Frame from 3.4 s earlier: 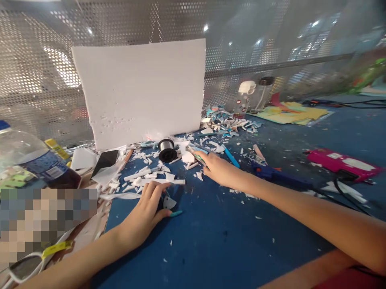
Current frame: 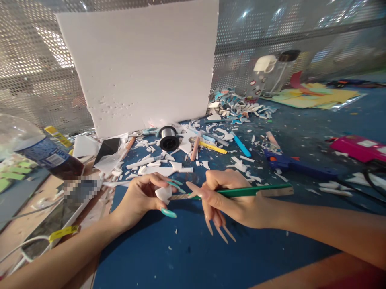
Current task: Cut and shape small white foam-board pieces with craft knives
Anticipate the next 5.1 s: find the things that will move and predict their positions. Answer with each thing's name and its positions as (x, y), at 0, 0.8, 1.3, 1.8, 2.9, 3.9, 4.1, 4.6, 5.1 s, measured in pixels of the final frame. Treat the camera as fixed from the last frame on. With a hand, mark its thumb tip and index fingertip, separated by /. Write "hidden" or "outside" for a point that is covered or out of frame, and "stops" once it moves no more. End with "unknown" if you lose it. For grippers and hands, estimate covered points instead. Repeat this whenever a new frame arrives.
green craft knife: (235, 193) (213, 182) (203, 182) (207, 172) (215, 182) (197, 181) (197, 180) (198, 170) (183, 164)
small white foam petal piece: (163, 193) (160, 192) (160, 190) (159, 185) (157, 188) (157, 186) (157, 184) (161, 185) (164, 184)
left hand: (170, 206)/(166, 187) (170, 201)/(160, 187) (170, 200)/(159, 186) (168, 195)/(157, 179) (168, 194)/(152, 187) (168, 189)/(150, 186) (169, 189)/(151, 182) (171, 192)/(159, 181) (171, 191)/(168, 178)
right hand: (199, 191)/(215, 204) (194, 173)/(207, 186) (192, 171)/(201, 179) (198, 162)/(212, 174) (194, 173)/(207, 186) (192, 171)/(194, 174) (193, 171)/(195, 173) (197, 156)/(201, 163) (200, 154)/(186, 154)

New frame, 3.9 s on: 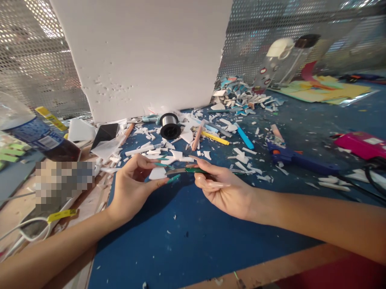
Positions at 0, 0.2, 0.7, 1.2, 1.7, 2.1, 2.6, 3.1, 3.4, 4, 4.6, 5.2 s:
green craft knife: (199, 170) (199, 169) (201, 159) (224, 144) stops
small white foam petal piece: (158, 173) (158, 172) (162, 173) (163, 174) (162, 183) (154, 182) (150, 175) (156, 172) (157, 174) (159, 175) (169, 179) (181, 196)
left hand: (169, 177)/(150, 173) (170, 177)/(152, 170) (172, 180)/(160, 169) (172, 179)/(169, 166) (176, 186)/(162, 158) (173, 182)/(160, 158) (169, 178)/(161, 163) (163, 171)/(155, 140) (161, 170)/(157, 142) (160, 171)/(157, 148) (168, 180)/(171, 164) (175, 194)/(185, 178)
right hand: (194, 160)/(196, 163) (195, 160)/(198, 162) (201, 145)/(205, 152) (204, 143)/(189, 143) (167, 187)/(173, 184) (167, 177)/(177, 188) (205, 120)/(204, 118) (168, 166)/(163, 173) (172, 155)/(168, 172) (173, 166)/(164, 174) (191, 162)/(195, 154) (213, 154)/(212, 143)

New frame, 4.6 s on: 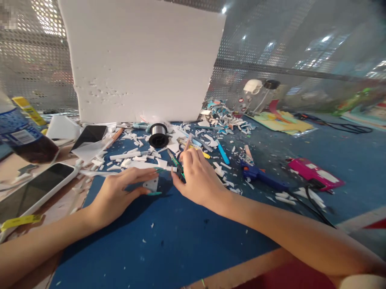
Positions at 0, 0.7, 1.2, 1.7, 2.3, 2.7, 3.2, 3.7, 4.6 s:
small white foam petal piece: (151, 184) (160, 201) (160, 197) (166, 183) (250, 121) (241, 126) (240, 128) (240, 128) hidden
left hand: (150, 186)/(155, 171) (155, 200)/(166, 185) (153, 201)/(162, 184) (150, 199)/(149, 161) (155, 203)/(163, 173) (154, 205)/(162, 174) (154, 202)/(164, 175) (151, 202)/(164, 178) (157, 193)/(165, 183)
right hand: (174, 170)/(179, 163) (195, 165)/(195, 155) (190, 160)/(190, 151) (153, 187)/(157, 195) (237, 130)/(238, 129) (233, 131)/(233, 129) unknown

